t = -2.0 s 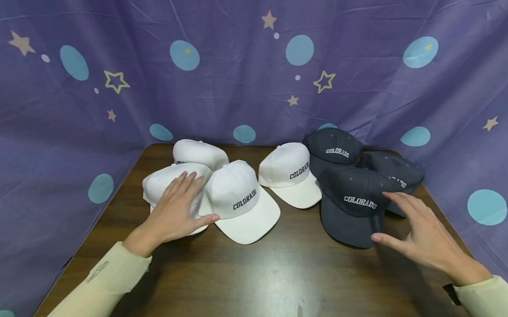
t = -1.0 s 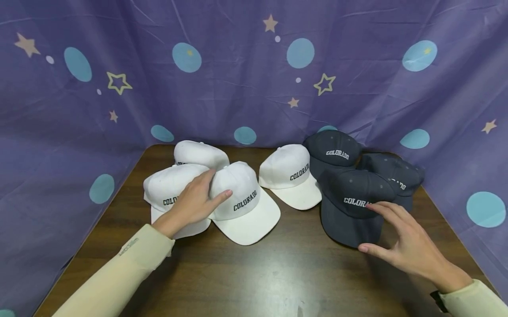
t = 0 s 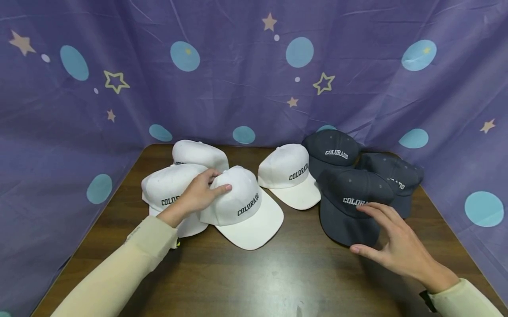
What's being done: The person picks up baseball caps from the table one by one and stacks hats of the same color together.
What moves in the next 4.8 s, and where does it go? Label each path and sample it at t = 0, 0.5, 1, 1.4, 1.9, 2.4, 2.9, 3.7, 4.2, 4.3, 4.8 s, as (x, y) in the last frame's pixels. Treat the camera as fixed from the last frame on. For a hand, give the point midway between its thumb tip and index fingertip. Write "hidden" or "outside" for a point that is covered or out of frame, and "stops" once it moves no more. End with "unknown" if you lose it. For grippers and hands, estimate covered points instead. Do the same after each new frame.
white Colorado baseball cap: (244, 207) (245, 212) (241, 217) (241, 226) (241, 239) (245, 249) (250, 250) stops
left hand: (222, 182) (226, 188) (229, 184) (234, 189) (243, 198) (250, 205) (251, 207) (249, 202) (240, 193) (236, 192) (227, 196)
right hand: (349, 229) (346, 229) (344, 229) (343, 231) (342, 232) (340, 233) (339, 234) (338, 232) (342, 224) (343, 223) (349, 216)

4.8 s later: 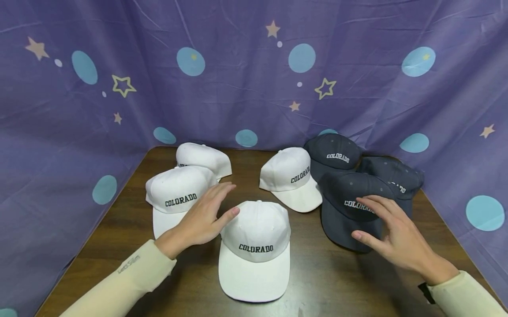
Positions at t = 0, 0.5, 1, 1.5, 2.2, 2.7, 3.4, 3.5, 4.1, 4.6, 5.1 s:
navy Colorado baseball cap: (354, 210) (354, 210) (354, 210) (354, 210) (355, 210) (357, 214) (362, 215) (363, 215) (368, 218) (370, 225) (368, 231)
left hand: (230, 197) (226, 201) (223, 204) stops
right hand: (350, 217) (357, 210) (365, 194) (362, 179) (356, 172) (357, 177) (365, 176) (365, 177) (369, 178) (370, 181) (366, 186)

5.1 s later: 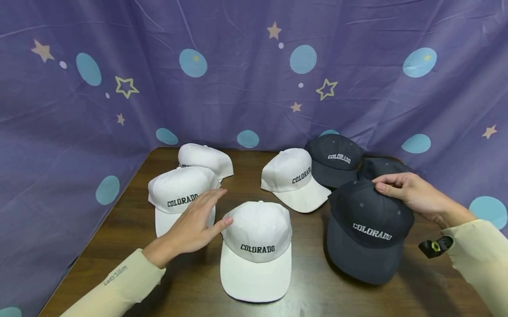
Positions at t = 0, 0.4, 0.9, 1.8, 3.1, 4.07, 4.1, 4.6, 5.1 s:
navy Colorado baseball cap: (369, 232) (363, 239) (356, 247) (346, 254) stops
right hand: (367, 187) (359, 193) (349, 201) (338, 206) (350, 193) (362, 195) stops

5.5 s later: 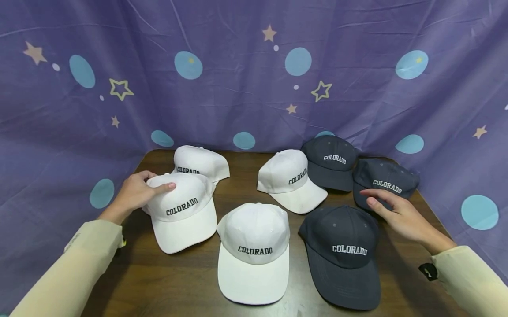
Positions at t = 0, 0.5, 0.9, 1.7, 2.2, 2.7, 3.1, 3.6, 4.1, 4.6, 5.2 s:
white Colorado baseball cap: (182, 211) (182, 212) (183, 211) (186, 206) (198, 212) (215, 226) (228, 232) (240, 240) (247, 245) (254, 246) (256, 250)
left hand: (160, 183) (165, 187) (168, 184) (166, 171) (178, 175) (201, 188) (215, 195) (233, 200) (246, 206) (252, 211) (253, 209)
right hand: (359, 197) (360, 196) (361, 196) (363, 195) (363, 195) (363, 197) (361, 201) (360, 204) (358, 206) stops

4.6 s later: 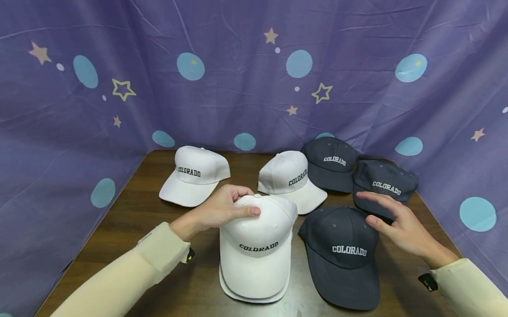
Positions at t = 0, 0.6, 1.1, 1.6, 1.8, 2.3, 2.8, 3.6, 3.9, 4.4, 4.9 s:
left hand: (253, 211) (254, 209) (252, 205) (249, 200) (244, 199) (233, 199) (224, 199) (217, 202) stops
right hand: (356, 207) (355, 208) (354, 209) (357, 206) (360, 201) (370, 190) (380, 181) (392, 168) (393, 167) (387, 170) (383, 172)

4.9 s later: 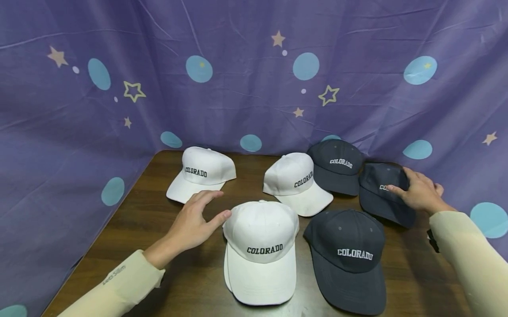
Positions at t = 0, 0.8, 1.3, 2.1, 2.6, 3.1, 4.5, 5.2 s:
navy Colorado baseball cap: (388, 195) (390, 206) (392, 205) (404, 198) (412, 192) (414, 183) (374, 239) (359, 258)
right hand: (390, 175) (398, 180) (399, 178) (409, 175) (423, 174) (433, 160) (382, 209) (364, 231)

